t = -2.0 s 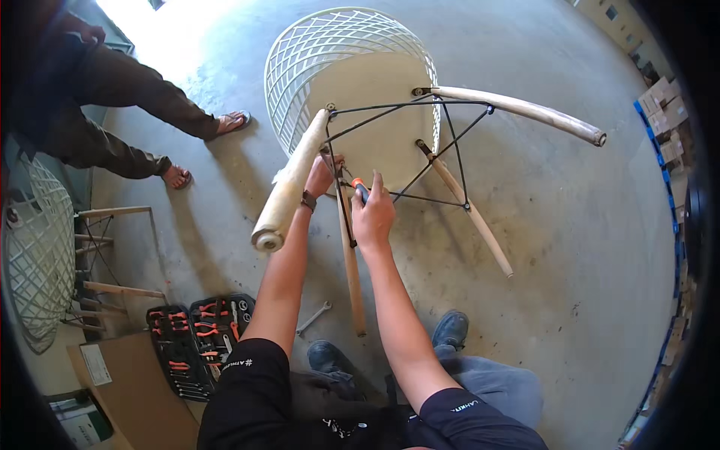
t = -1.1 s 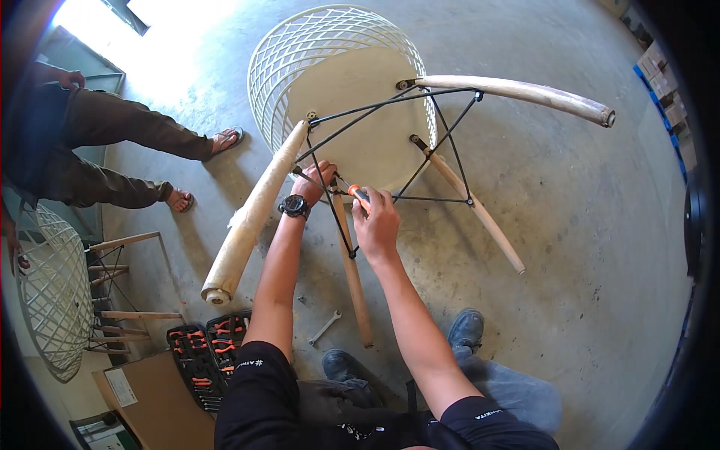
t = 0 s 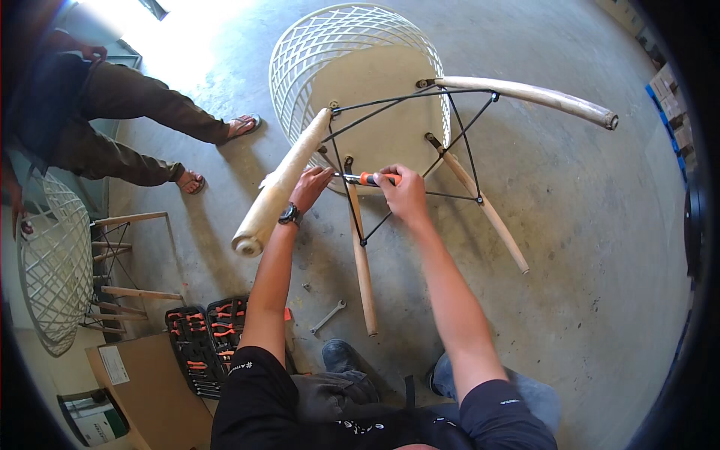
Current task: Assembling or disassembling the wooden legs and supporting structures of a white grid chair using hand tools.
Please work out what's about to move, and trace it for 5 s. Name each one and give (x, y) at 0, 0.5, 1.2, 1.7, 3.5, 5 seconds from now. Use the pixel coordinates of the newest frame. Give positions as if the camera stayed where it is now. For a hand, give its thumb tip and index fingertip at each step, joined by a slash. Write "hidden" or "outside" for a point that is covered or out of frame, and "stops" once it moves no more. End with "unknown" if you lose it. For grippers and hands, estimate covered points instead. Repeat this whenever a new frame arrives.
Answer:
orange and black screwdriver: (366, 179) (377, 133) (495, 45) (395, 260) (466, 295) (465, 312)
left hand: (329, 180)/(332, 171) (281, 191)/(278, 188) (279, 281)/(279, 279) (297, 291)/(297, 288) (291, 279)/(292, 278) (306, 283)/(307, 277)
right hand: (377, 175)/(384, 176) (395, 114)/(404, 122) (558, 158)/(476, 75) (412, 271)/(397, 263) (464, 287)/(468, 287) (460, 320)/(466, 314)

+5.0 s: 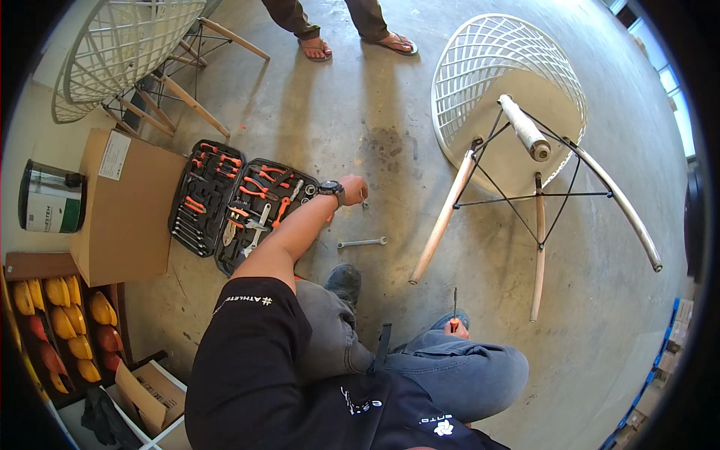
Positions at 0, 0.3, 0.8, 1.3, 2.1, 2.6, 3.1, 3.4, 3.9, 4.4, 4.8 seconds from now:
white grid chair with wooden legs: (518, 124) (518, 124) (518, 124) (518, 124) (535, 119) (537, 132) (537, 132) (546, 142) (542, 147) (538, 133) (536, 131)
orange and black screwdriver: (454, 319) (453, 322) (450, 322) (447, 319) (453, 296) (531, 293) (548, 252) (554, 236) (565, 182) stops
left hand: (359, 201)/(364, 197) (363, 200)/(367, 196) (362, 199)/(366, 199) (370, 203)/(368, 192) (541, 129)/(518, 131) (556, 192)/(533, 184) (523, 172)/(531, 152) (479, 105)/(505, 93) (519, 149)/(516, 122) (514, 159)/(521, 141) (513, 155)/(522, 137)
right hand: (447, 322)/(453, 322) (445, 324)/(452, 323) (442, 324)/(448, 326) (427, 275)/(432, 279) (500, 296)/(500, 300) (529, 294)/(525, 297) (545, 257)/(541, 255) (550, 250)/(551, 243) (565, 192)/(565, 190) (571, 197)/(567, 194) (569, 196)/(565, 193)

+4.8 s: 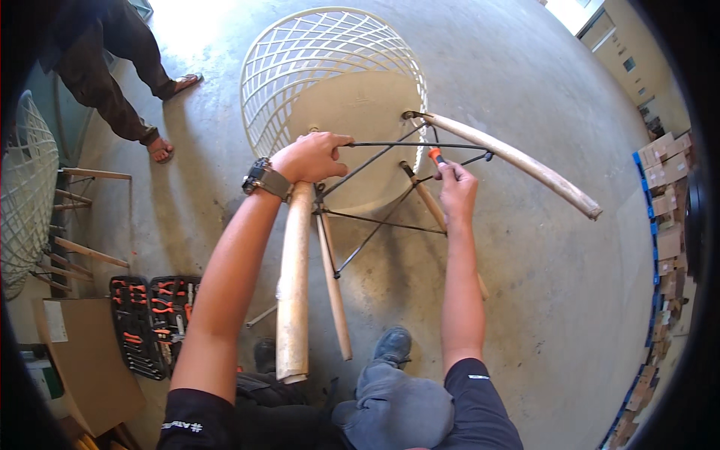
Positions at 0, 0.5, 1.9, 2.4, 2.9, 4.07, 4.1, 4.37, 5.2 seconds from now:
white grid chair with wooden legs: (351, 129) (351, 131) (338, 127) (337, 127) (334, 122) (331, 123) (331, 122) (331, 121) (350, 119)
orange and black screwdriver: (434, 153) (438, 149) (436, 128) (436, 131) (439, 129) (436, 118) (434, 117) (427, 112) (424, 104)
left hand: (341, 170)/(348, 141) (344, 168)/(351, 140) (349, 159)/(363, 137) (350, 164)/(364, 143) (350, 163)/(362, 142) (345, 155)/(363, 134) (344, 155)/(363, 133) (345, 150)/(359, 132) (358, 144)/(363, 119)
right hand: (443, 164)/(439, 163) (451, 155)/(441, 161) (451, 130)/(451, 135) (453, 131)/(464, 151) (461, 139)/(466, 158) (452, 124)/(461, 135) (452, 124)/(461, 135) (446, 121)/(456, 123) (429, 102)/(435, 113)

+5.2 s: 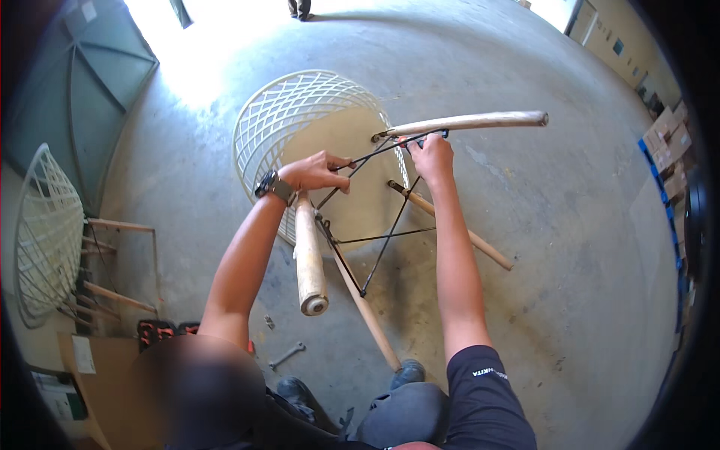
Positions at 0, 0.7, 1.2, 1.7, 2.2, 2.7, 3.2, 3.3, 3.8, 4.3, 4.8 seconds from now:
white grid chair with wooden legs: (335, 166) (341, 211) (329, 227) (324, 225) (327, 233) stops
orange and black screwdriver: (404, 142) (415, 174) (416, 185) (428, 178) (430, 181) (426, 189) (425, 182) (424, 181) (419, 177) (425, 182) (430, 167)
left hand: (346, 187)/(352, 165) (386, 252)/(370, 223) (338, 188)/(310, 155) (339, 183)/(315, 148) (337, 186)/(308, 147) (335, 185)/(305, 145) (337, 185)/(306, 146) (336, 185)/(307, 148) (332, 181)/(301, 145) (339, 185)/(307, 147) (338, 181)/(310, 151)
right hand: (408, 139)/(417, 148) (426, 174)/(434, 180) (435, 178)/(441, 193) (445, 179)/(453, 181) (439, 171)/(450, 191) (441, 199)/(447, 185) (429, 175)/(439, 190) (427, 175)/(436, 189) (428, 185)/(433, 171) (435, 178)/(442, 192) (439, 166)/(448, 171)

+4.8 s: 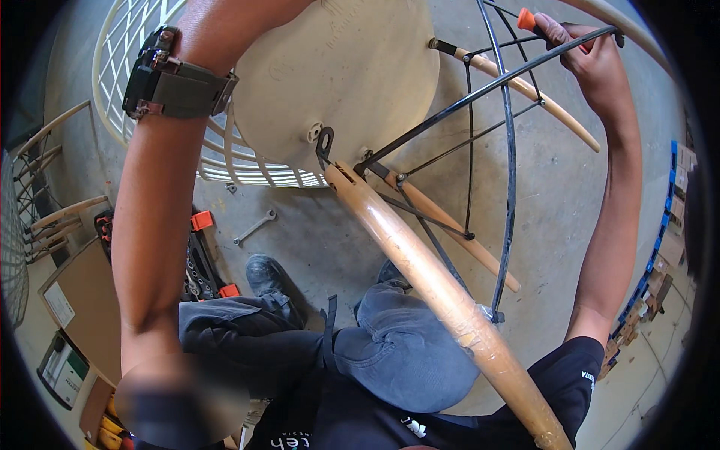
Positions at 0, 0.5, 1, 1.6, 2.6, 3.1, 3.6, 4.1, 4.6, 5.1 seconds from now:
white grid chair with wooden legs: (326, 70) (332, 69) (329, 64) (325, 66) (353, 62) (351, 63) (353, 56) (349, 59) (350, 64) (347, 69)
orange and black screwdriver: (526, 20) (513, 27) (521, 22) (519, 12) (490, 67) (488, 63) (487, 65) (485, 68) (487, 62) (483, 56)
right hand: (548, 30)/(549, 42) (535, 40)/(546, 37) (535, 17)/(536, 47) (535, 33)/(541, 21) (499, 74)/(500, 72) (497, 62)/(499, 78) (489, 73)/(500, 82) (491, 65)/(494, 82) (487, 61)/(497, 67) (489, 70)/(496, 59)

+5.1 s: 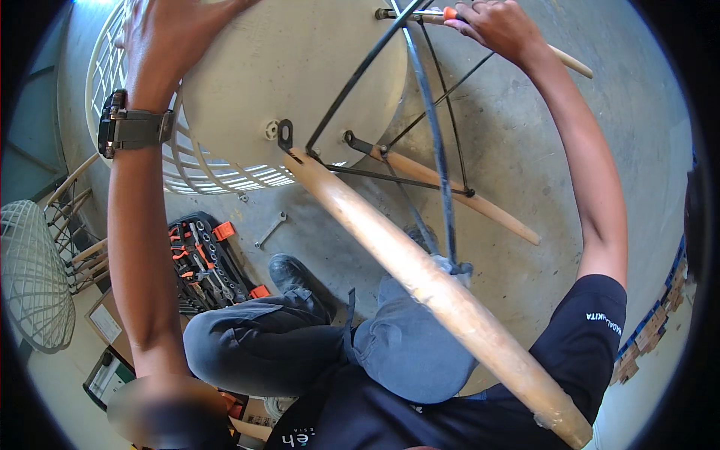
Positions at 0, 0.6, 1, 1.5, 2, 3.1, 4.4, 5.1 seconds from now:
white grid chair with wooden legs: (287, 67) (285, 62) (282, 58) (285, 63) (281, 65) (263, 54) (295, 63) (284, 32)
orange and black screwdriver: (449, 15) (450, 21) (447, 11) (450, 15) (448, 17) (437, 64) (485, 150) (423, 68)
left hand: outside (247, 2)/outside (256, 2)/outside outside outside outside (117, 207)/(172, 175) (235, 243)/(236, 217)
right hand: (459, 27)/(465, 14) (456, 16)/(465, 40) (449, 10)/(471, 22) (457, 17)/(475, 21) (440, 15)/(478, 35) (439, 73)/(455, 71) (491, 174)/(491, 177) (437, 87)/(439, 81)

